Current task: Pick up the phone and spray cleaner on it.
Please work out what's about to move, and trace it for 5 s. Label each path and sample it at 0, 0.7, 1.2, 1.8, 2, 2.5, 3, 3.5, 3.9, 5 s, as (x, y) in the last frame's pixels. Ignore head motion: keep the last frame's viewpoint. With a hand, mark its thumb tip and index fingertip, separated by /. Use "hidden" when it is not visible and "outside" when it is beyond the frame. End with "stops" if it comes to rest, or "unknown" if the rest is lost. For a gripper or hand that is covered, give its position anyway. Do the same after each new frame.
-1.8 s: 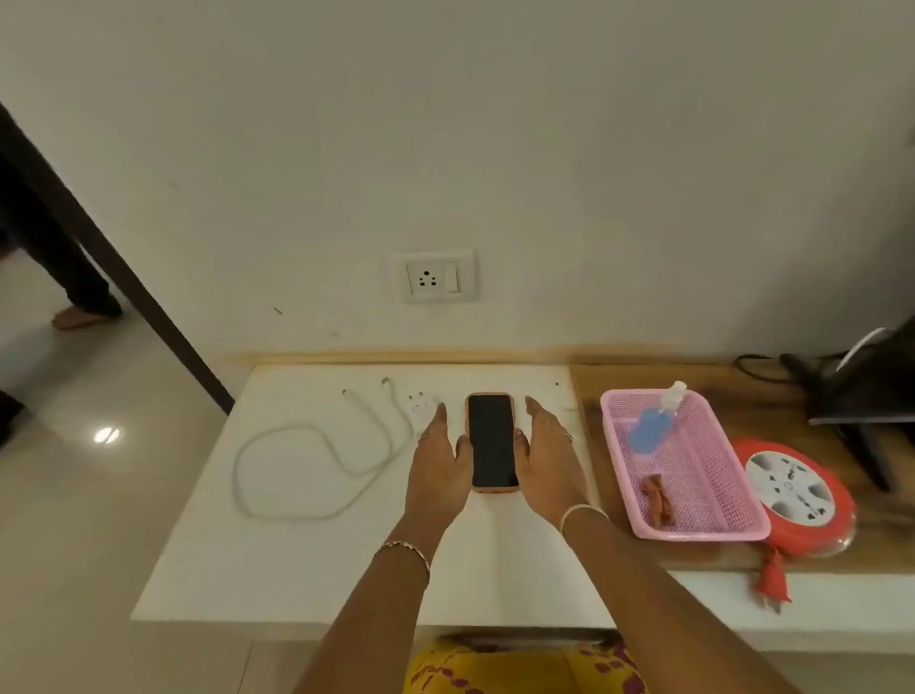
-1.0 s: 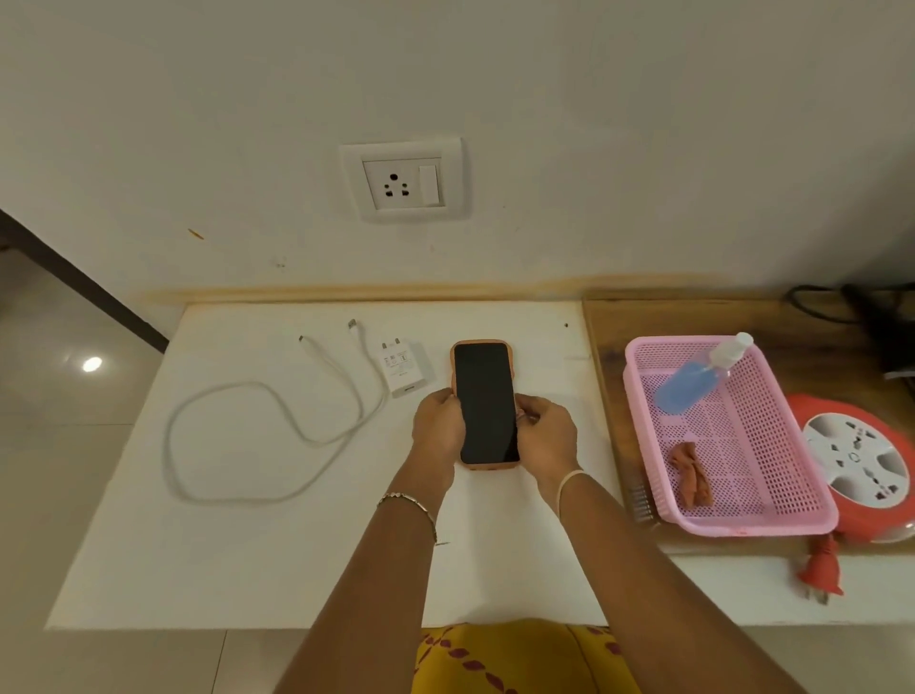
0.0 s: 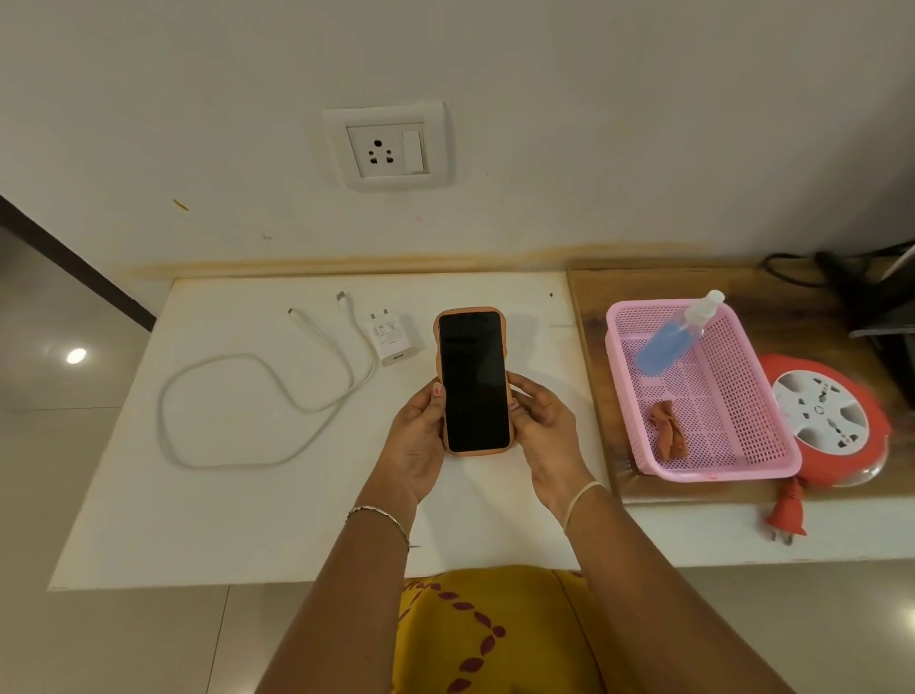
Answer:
small blue spray bottle: (676, 336) (676, 336) (676, 338) (686, 331) (675, 290) (518, 377) (488, 373) (486, 375) (485, 374) (490, 413)
right hand: (508, 395)/(506, 372) (692, 317)/(743, 293) (672, 328)/(714, 289) (666, 329)/(729, 281) (647, 290)/(732, 236) (494, 374)/(517, 319) (467, 377)/(482, 323) (470, 376)/(482, 323) (470, 372)/(482, 321) (469, 410)/(486, 358)

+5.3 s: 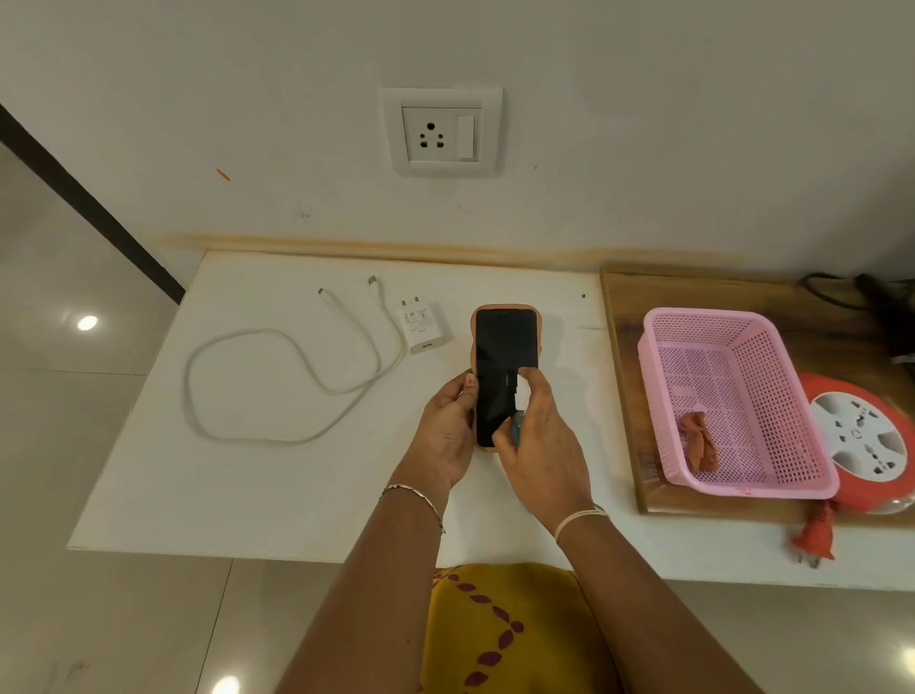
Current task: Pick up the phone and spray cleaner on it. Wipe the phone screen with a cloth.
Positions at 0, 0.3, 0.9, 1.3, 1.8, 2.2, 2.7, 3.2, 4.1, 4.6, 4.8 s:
small blue spray bottle: (522, 422) (522, 424) (619, 384) (743, 324) (715, 342) stops
small orange-brown cloth: (698, 442) (698, 442) (698, 442) (698, 442) (698, 442) (698, 442) (702, 446) (649, 353) (507, 354) (504, 360) (522, 325)
right hand: (496, 417)/(521, 368) (493, 422)/(522, 371) (616, 350)/(676, 309) (746, 294)/(795, 284) (703, 322)/(743, 310) (689, 328)/(738, 311) (678, 413)/(702, 407) (640, 356)/(640, 337) (513, 375)/(504, 357) (512, 390)/(505, 361) (535, 345)/(521, 322)

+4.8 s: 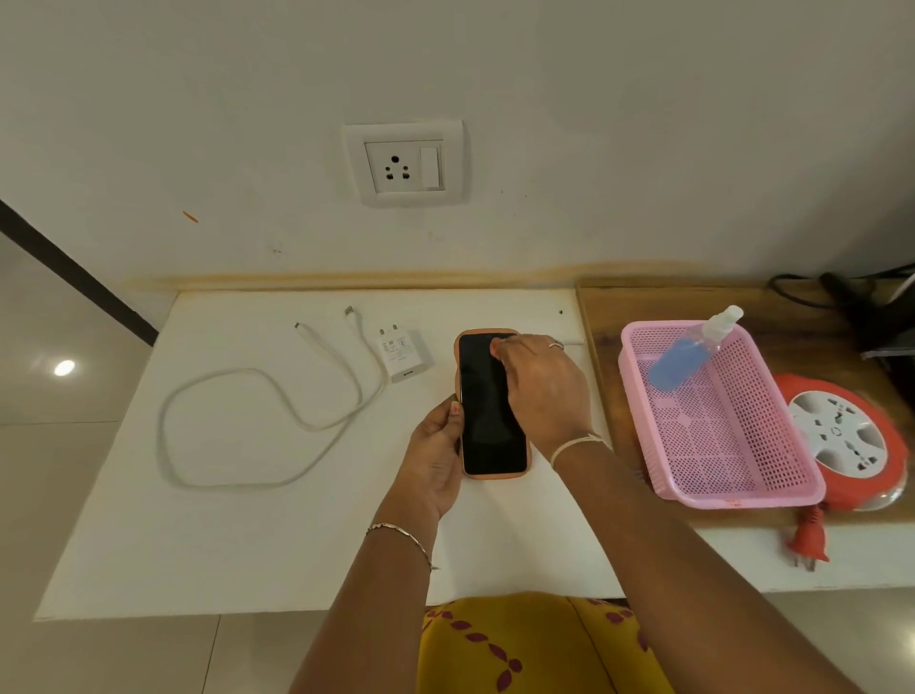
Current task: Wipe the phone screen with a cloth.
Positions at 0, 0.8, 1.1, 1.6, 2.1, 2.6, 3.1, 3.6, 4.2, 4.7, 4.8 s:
small orange-brown cloth: (499, 348) (497, 344) (468, 349) (467, 406) (469, 461) (486, 474) (509, 462) (501, 381) (484, 394) (479, 472) (478, 470)
right hand: (514, 366)/(499, 344) (510, 365)/(500, 341) (490, 367)/(471, 354) (479, 429)/(471, 410) (484, 483)/(468, 464) (502, 498)/(484, 475) (524, 482)/(514, 463) (513, 390)/(508, 379) (499, 407)/(487, 391) (505, 488)/(477, 470) (504, 482)/(478, 466)

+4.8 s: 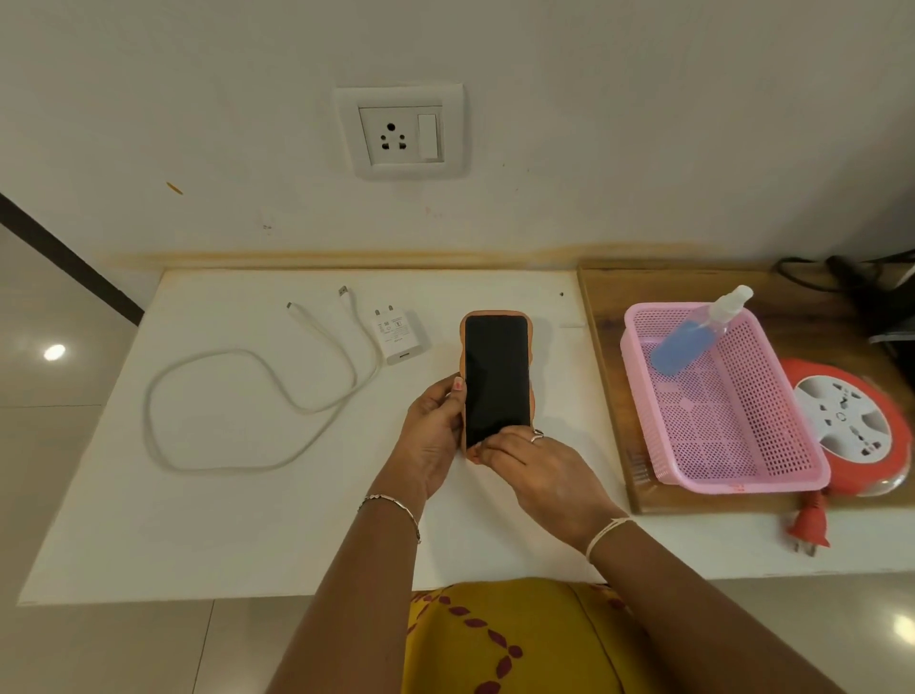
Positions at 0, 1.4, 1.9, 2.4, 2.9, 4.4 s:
small orange-brown cloth: (476, 454) (469, 326) (468, 386) (470, 438) (480, 461) (486, 407)
right hand: (502, 467)/(476, 450) (493, 341)/(473, 326) (487, 407)/(471, 390) (493, 456)/(467, 442) (508, 485)/(478, 461) (507, 436)/(483, 406)

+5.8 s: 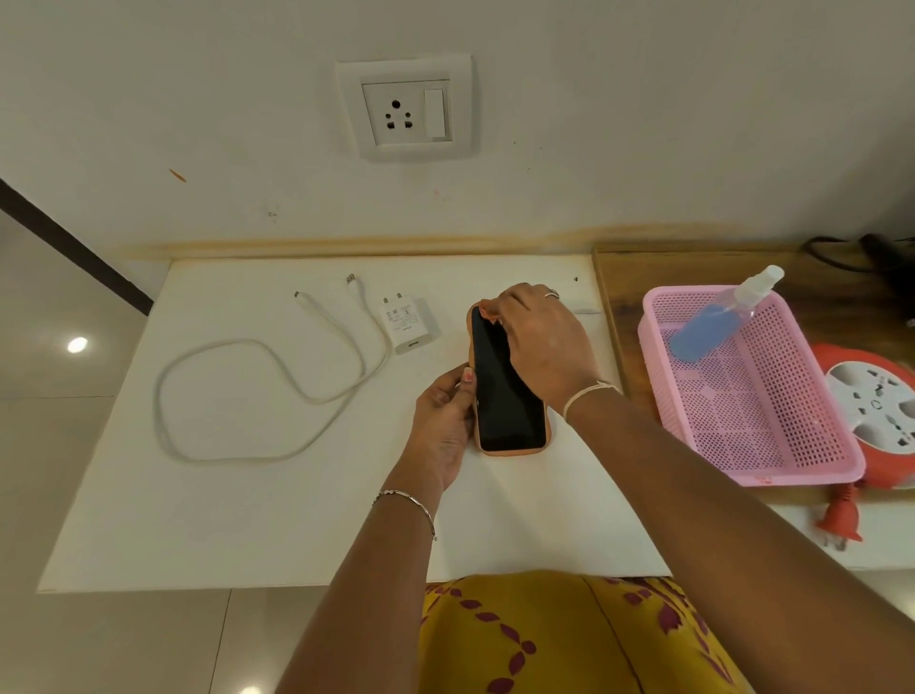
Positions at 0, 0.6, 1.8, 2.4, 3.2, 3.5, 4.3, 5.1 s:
small orange-brown cloth: (489, 310) (479, 360) (505, 445) (533, 302) (521, 317) (481, 325) (485, 325) (486, 444)
right hand: (516, 329)/(496, 310) (505, 387)/(479, 357) (528, 462)/(502, 440) (546, 311)/(534, 292) (536, 333)/(525, 310) (500, 348)/(482, 322) (510, 349)/(487, 323) (514, 462)/(483, 444)

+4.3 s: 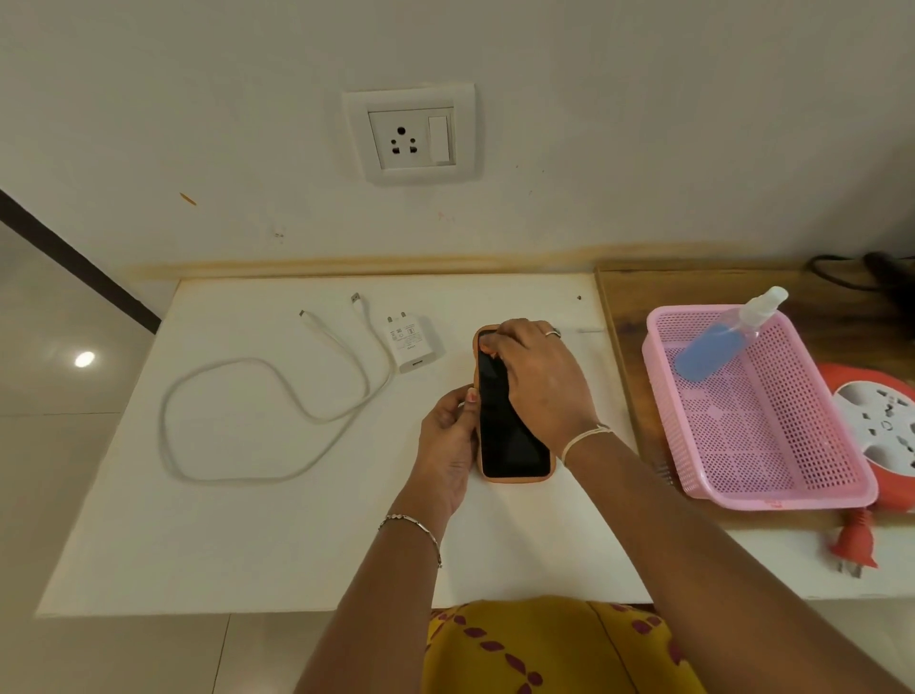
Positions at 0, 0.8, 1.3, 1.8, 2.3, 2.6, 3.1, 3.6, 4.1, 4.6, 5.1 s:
small orange-brown cloth: (489, 345) (490, 464) (516, 478) (510, 362) (504, 397) (503, 477) (490, 411) (487, 339) (527, 336) (489, 348) (492, 440)
right hand: (514, 368)/(491, 343) (519, 484)/(487, 465) (545, 496)/(513, 478) (540, 386)/(513, 361) (531, 428)/(508, 395) (535, 489)/(505, 474) (503, 443)/(493, 410) (514, 365)/(493, 340) (552, 354)/(531, 331) (516, 370)/(490, 350) (513, 472)/(492, 443)

